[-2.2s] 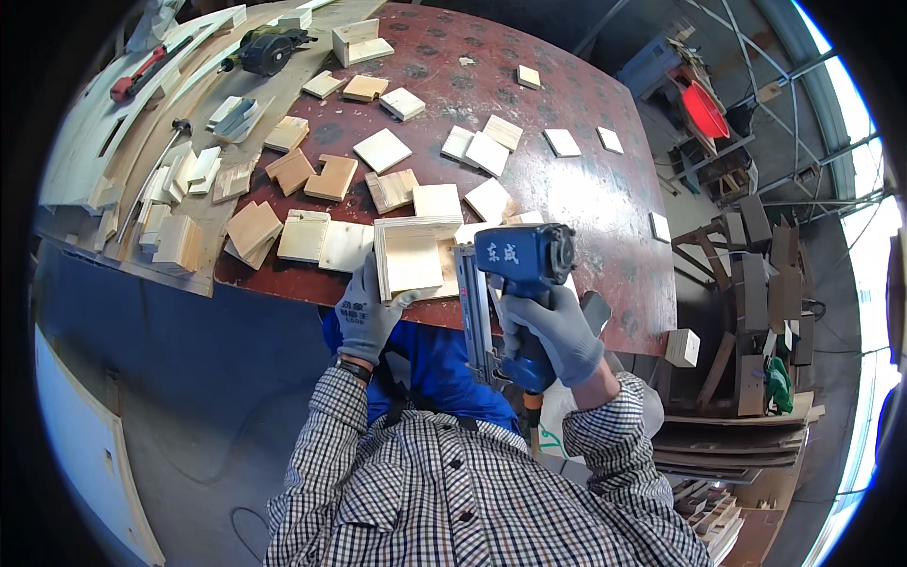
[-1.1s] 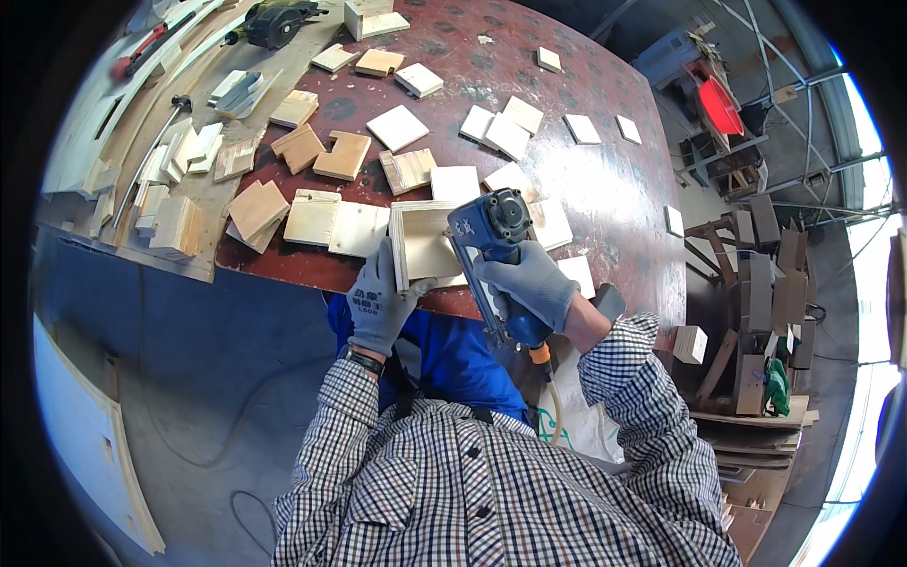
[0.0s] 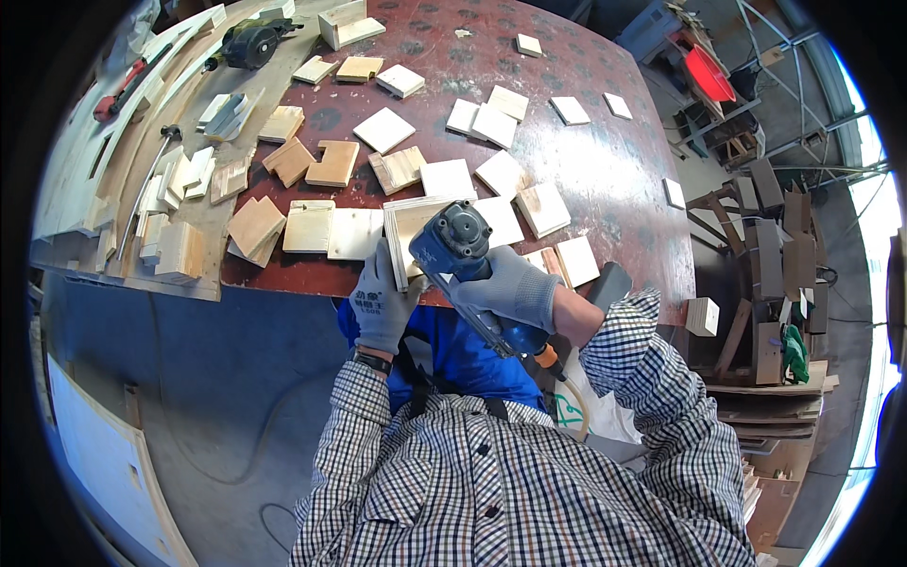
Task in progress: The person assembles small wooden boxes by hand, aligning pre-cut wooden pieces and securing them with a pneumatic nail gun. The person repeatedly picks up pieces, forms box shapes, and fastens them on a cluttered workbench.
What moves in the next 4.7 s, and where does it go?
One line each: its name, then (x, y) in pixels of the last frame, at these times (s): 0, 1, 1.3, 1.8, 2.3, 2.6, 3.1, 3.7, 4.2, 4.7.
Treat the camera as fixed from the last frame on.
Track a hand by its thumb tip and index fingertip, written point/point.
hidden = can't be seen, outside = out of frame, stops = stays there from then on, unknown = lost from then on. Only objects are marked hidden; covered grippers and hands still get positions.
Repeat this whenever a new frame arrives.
blue pneumatic nail gun: (471, 269) (594, 285) (695, 281) (652, 266) (652, 269) (657, 271) stops
pale square wooden piece: (495, 223) (495, 223) (495, 223) (495, 223) (495, 223) (495, 223) (495, 223) (495, 223) (485, 216) (443, 242)
right hand: (458, 295)/(465, 299) (591, 314)/(578, 302) (684, 286)/(692, 272) (640, 274)/(664, 258) (641, 273)/(663, 258) (661, 261)/(679, 246) (576, 275)/(612, 244) (550, 276)/(590, 240) (470, 237)/(503, 201) (420, 272)/(463, 240)

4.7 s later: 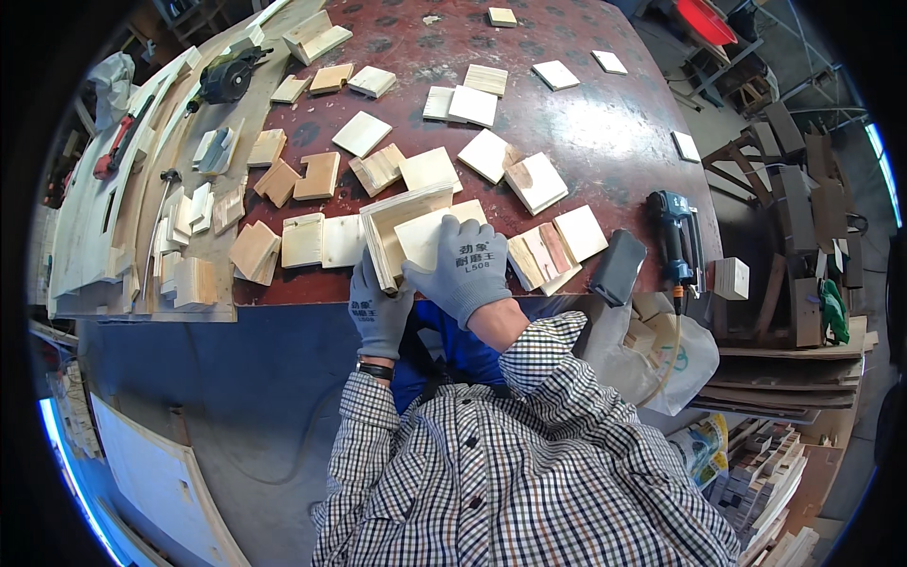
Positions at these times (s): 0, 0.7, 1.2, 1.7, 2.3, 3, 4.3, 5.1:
pale square wooden piece: (428, 237) (410, 238) stops
left hand: (408, 276)/(370, 246) (425, 270)/(374, 246) (420, 269)/(372, 247) (418, 269)/(374, 249) (412, 271)/(370, 251) (427, 271)/(379, 246) stops
right hand: (414, 269)/(454, 229) (543, 234)/(552, 204) (598, 257)/(612, 234) (650, 245)/(667, 230) (591, 255)/(637, 219) (522, 282)/(576, 223) (524, 276)/(567, 225) (523, 276)/(563, 225)

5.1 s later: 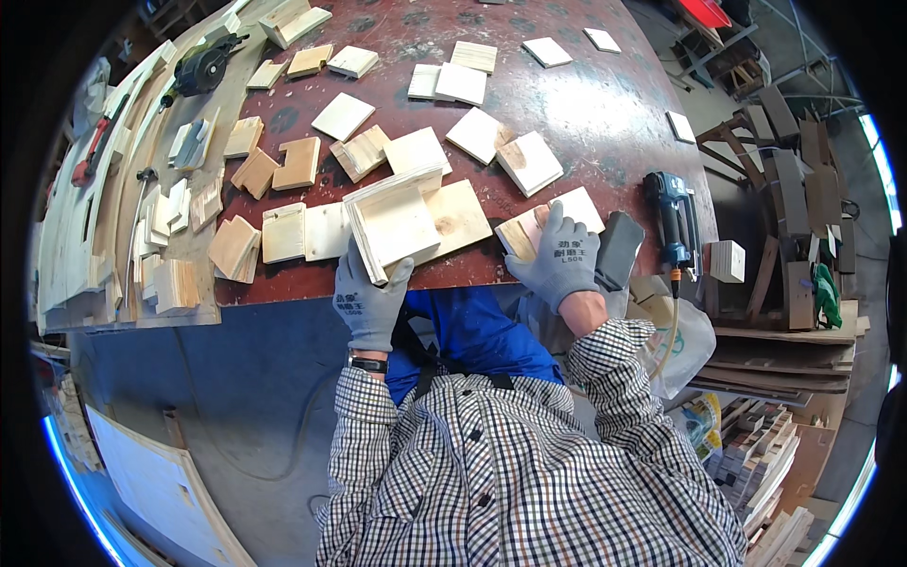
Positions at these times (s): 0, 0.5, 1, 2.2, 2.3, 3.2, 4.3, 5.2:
pale square wooden piece: (398, 225) (398, 225) (402, 226) (330, 295) (332, 296) (340, 298) stops
pink-striped wooden piece: (529, 234) (529, 234) (526, 230) (408, 222) stops
left hand: (415, 259)/(355, 234) (410, 255)/(341, 233) (393, 241)/(382, 220) (317, 332)/(304, 318) (317, 333)/(305, 319) (327, 334)/(311, 319) stops
right hand: (517, 260)/(558, 207) (514, 259)/(560, 206) (508, 257)/(557, 202) (401, 254)/(444, 181) stops

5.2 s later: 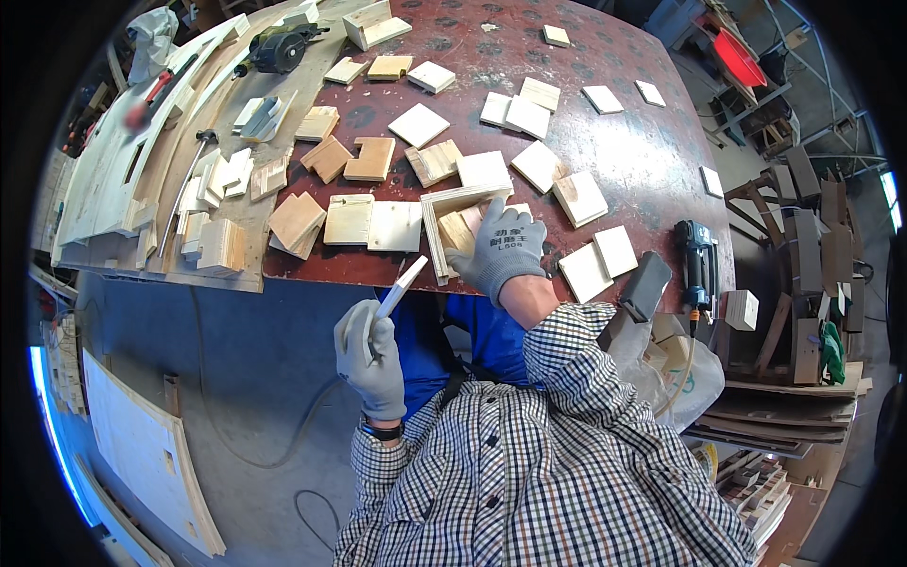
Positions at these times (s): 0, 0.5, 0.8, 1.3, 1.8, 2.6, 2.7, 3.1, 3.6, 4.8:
pale square wooden piece: (401, 286) (401, 286) (400, 287) (375, 265) (360, 225) stops
pink-striped wooden piece: (471, 228) (471, 228) (471, 228) (474, 235) (465, 237) (454, 240) (455, 241) (450, 242) (441, 237) (453, 260)
left hand: (384, 317)/(368, 305) (383, 318)/(368, 305) (384, 317)/(369, 305) (368, 299)/(350, 283) (354, 260)/(349, 244) (459, 277)/(417, 233) (457, 277)/(417, 235) (443, 282)/(402, 240) (434, 276)/(408, 231) (445, 301)/(414, 259)
right hand: (454, 259)/(506, 203) (455, 256)/(505, 206) (455, 257)/(502, 211) (478, 240)/(523, 203) (505, 271)/(517, 245) (482, 274)/(494, 250) (483, 274)/(495, 249) (486, 275)/(493, 248) (475, 276)/(483, 248) (489, 297)/(492, 261)

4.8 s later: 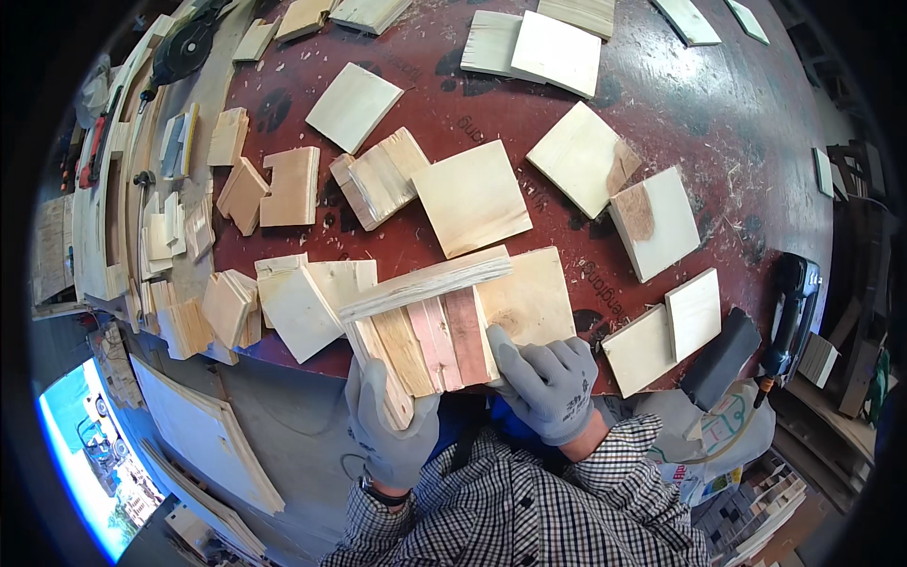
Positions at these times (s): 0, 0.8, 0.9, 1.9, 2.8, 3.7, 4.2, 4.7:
pink-striped wooden piece: (434, 344) (447, 306) (446, 306) (437, 311) (429, 306) (433, 320) (431, 318) (432, 329)
left hand: (432, 387)/(372, 364) (446, 363)/(364, 331) (446, 362)/(365, 331) (439, 354)/(377, 322) (426, 354)/(468, 320) (429, 365)/(456, 327) (430, 363)/(460, 325) (450, 369)/(475, 330)
right hand: (492, 380)/(495, 337) (502, 332)/(506, 296) (502, 332)/(505, 295) (494, 328)/(495, 294) (484, 334)/(493, 292) (462, 370)/(484, 274) (465, 369)/(484, 275) (478, 365)/(491, 273)

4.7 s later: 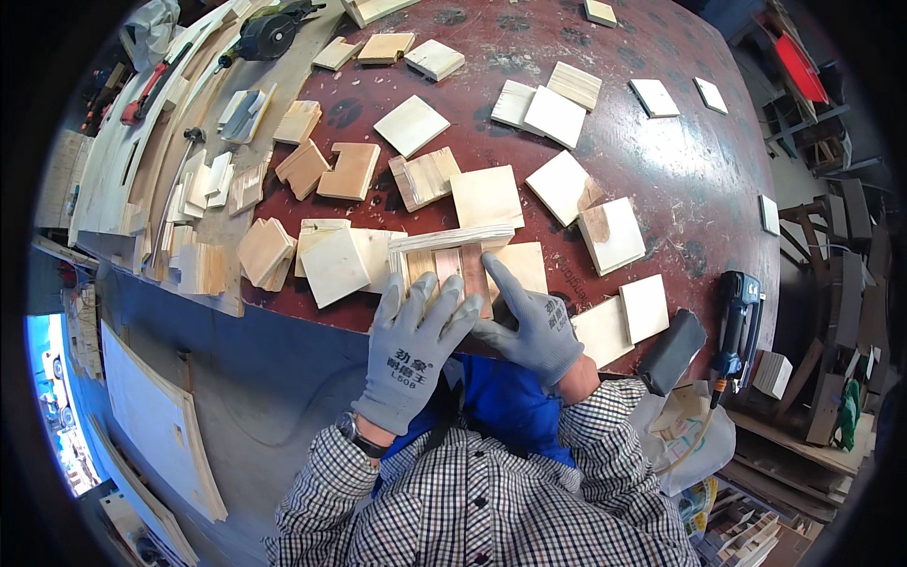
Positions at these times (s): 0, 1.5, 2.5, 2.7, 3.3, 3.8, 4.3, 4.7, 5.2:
blue pneumatic nail gun: (737, 325) (734, 308) (560, 284) (552, 281) (548, 275) (576, 290) (565, 392) (514, 354) (513, 348)
left hand: (448, 331)/(475, 295) (432, 316)/(463, 284) (452, 317)/(481, 285) (457, 317)/(483, 286) (459, 316)/(480, 285) (455, 312)/(480, 278) (423, 277)/(466, 270) (453, 263)/(467, 258) (463, 272)/(482, 238)
right hand: (472, 329)/(492, 255) (711, 319)/(737, 305) (557, 323)/(567, 306) (542, 318)/(560, 307) (545, 310)/(555, 300) (551, 316)/(558, 309) (547, 426)/(547, 395) (497, 389)/(504, 372) (498, 382)/(509, 374)

